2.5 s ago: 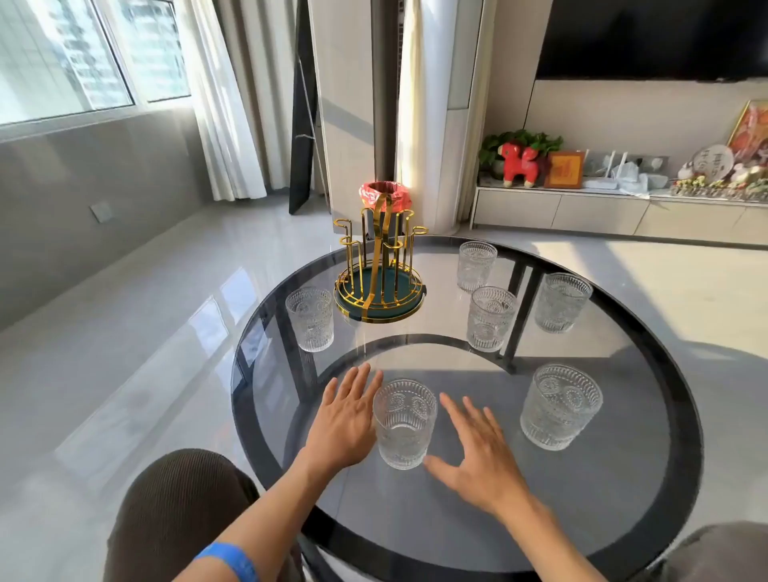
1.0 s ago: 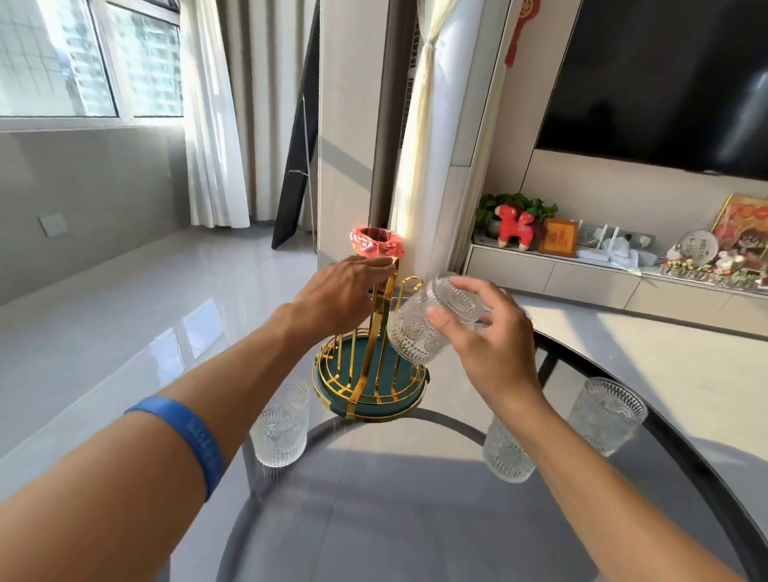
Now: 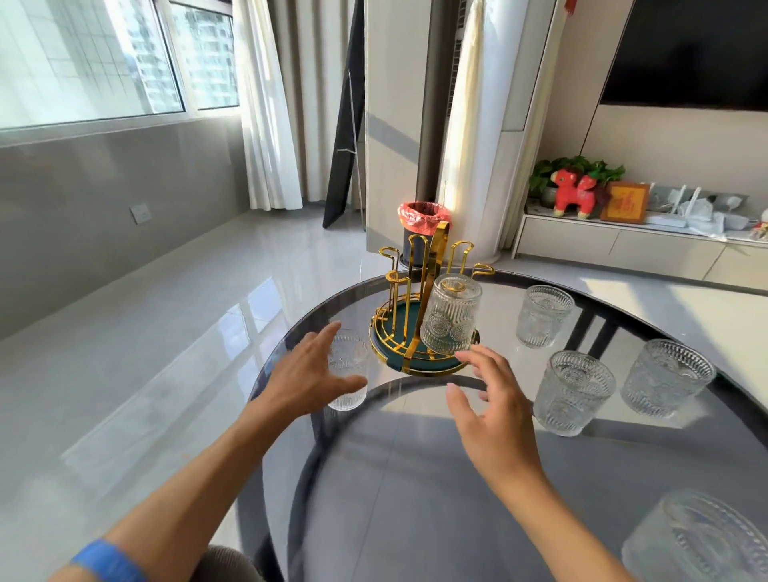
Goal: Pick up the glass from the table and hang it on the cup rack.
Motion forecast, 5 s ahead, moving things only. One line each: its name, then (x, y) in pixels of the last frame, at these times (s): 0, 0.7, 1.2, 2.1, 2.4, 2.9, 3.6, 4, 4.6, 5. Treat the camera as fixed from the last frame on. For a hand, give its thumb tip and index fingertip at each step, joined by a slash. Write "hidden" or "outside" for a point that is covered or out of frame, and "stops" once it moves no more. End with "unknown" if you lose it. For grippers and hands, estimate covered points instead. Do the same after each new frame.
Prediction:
ribbed clear glass: (346, 371) (494, 347) (535, 238) (488, 290) stops
ribbed clear glass: (696, 542) (696, 542) (696, 542) (696, 542) (696, 542) (687, 547) (568, 408) (430, 318) (387, 267) (390, 299)
left hand: (370, 380)/(340, 322) (459, 362)/(448, 297) (464, 233)/(456, 216) (459, 244)/(454, 222) (507, 329)/(495, 284) outside/(713, 467) (611, 478)/(574, 365) (471, 339)/(430, 265) (411, 289)/(382, 243) (410, 316)/(387, 272)
right hand: (451, 388)/(453, 359) (509, 333)/(474, 340) (513, 240)/(551, 194) (482, 310)/(488, 261) (554, 359)/(568, 315) (743, 454)/(706, 458) (596, 395)/(594, 378) (469, 301)/(479, 277) (445, 254)/(427, 229) (445, 262)/(426, 228)

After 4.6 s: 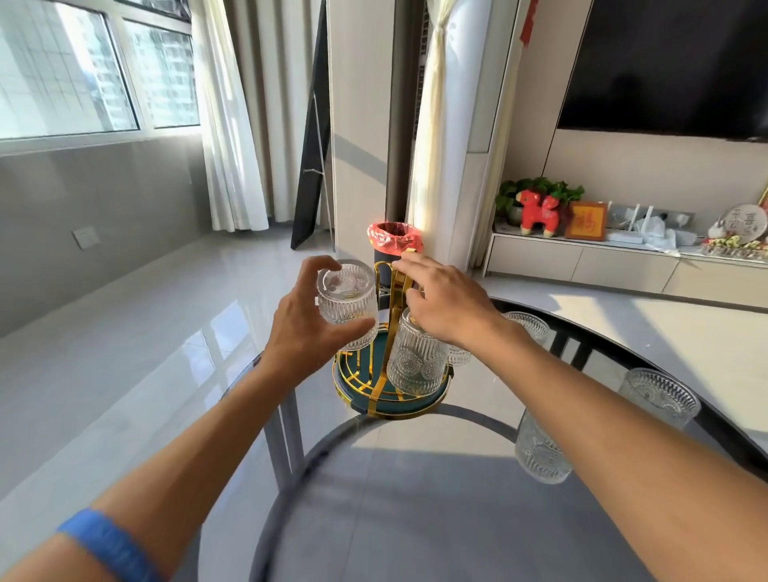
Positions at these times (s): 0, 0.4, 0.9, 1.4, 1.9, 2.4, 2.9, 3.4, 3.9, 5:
ribbed clear glass: (347, 304) (352, 338) stops
ribbed clear glass: (544, 448) (544, 448) (544, 448) (564, 423) (566, 375) (483, 233) (438, 264) (427, 286) (432, 281) (432, 281)
ribbed clear glass: (658, 400) (658, 400) (658, 400) (658, 400) (658, 400) (658, 400) (658, 400) (658, 400) (658, 400) (624, 413)
left hand: (374, 328)/(339, 277) (375, 357)/(347, 308) (521, 461)/(513, 401) (608, 438)/(555, 361) (592, 400)/(559, 348) (438, 268)/(417, 269) (415, 245)/(411, 269) (412, 245)/(414, 266) (529, 413)/(531, 368) (554, 452)/(540, 439)
right hand: (411, 286)/(391, 258) (412, 295)/(389, 258) (602, 464)/(594, 455) (629, 480)/(618, 484) (595, 363)/(576, 359) (463, 239)/(500, 200) (426, 272)/(447, 240) (428, 289)/(436, 270) (561, 379)/(555, 379) (583, 437)/(592, 402)

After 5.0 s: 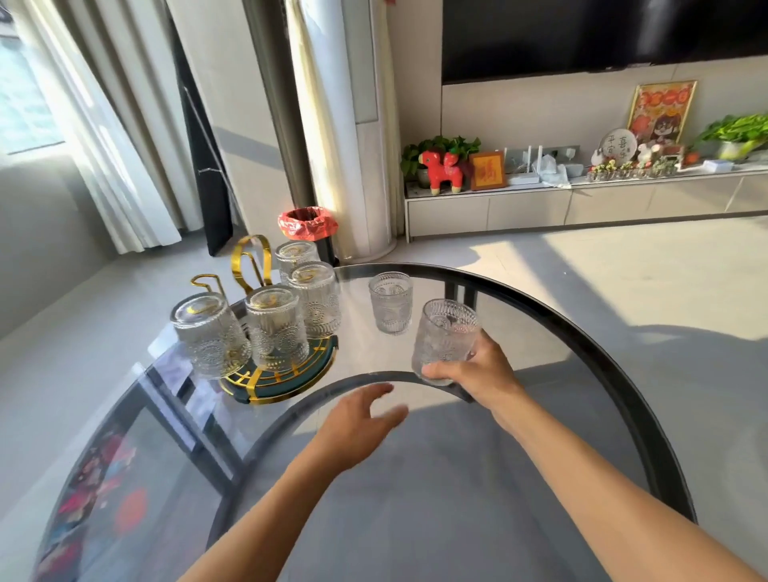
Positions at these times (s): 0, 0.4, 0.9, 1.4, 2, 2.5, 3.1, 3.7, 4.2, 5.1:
ribbed clear glass: (445, 341) (309, 336) (132, 236) (184, 283) (194, 284) stops
ribbed clear glass: (391, 301) (391, 301) (391, 301) (391, 301) (391, 301) (391, 301) (381, 305) (274, 310) (99, 199) (229, 251)
left hand: (398, 390)/(396, 381) (262, 341)/(307, 339) (115, 203)/(101, 207) (214, 267)/(193, 259) (207, 234)/(196, 233) (383, 389)/(374, 358) (378, 379)/(375, 363) (241, 328)/(299, 331) (81, 201)/(95, 209) (245, 241)/(235, 226)
right hand: (416, 370)/(430, 338) (293, 383)/(324, 309) (226, 239)/(224, 222) (232, 251)/(220, 237) (252, 231)/(246, 220) (395, 338)/(401, 327) (361, 313)/(395, 290) (276, 334)/(322, 277) (200, 252)/(213, 230) (246, 280)/(226, 243)

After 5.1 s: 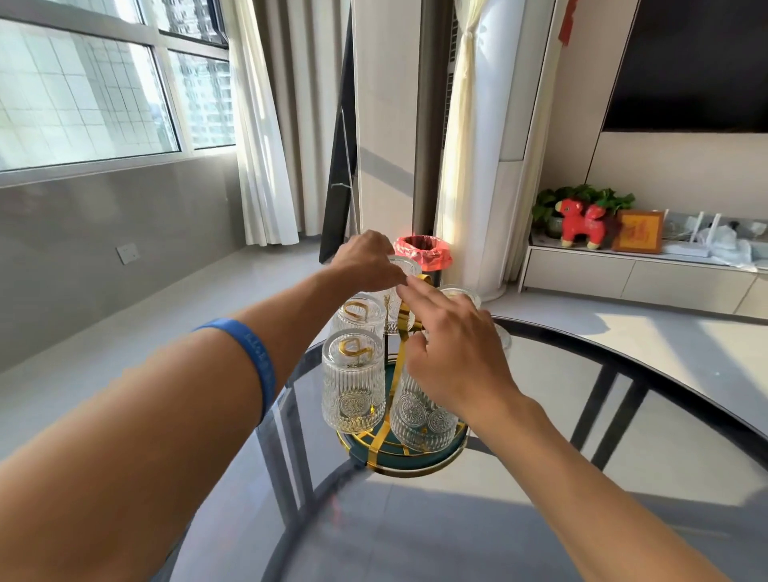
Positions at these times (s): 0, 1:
ribbed clear glass: (397, 288) (386, 314)
left hand: (405, 276)/(394, 255) (380, 319)/(363, 288)

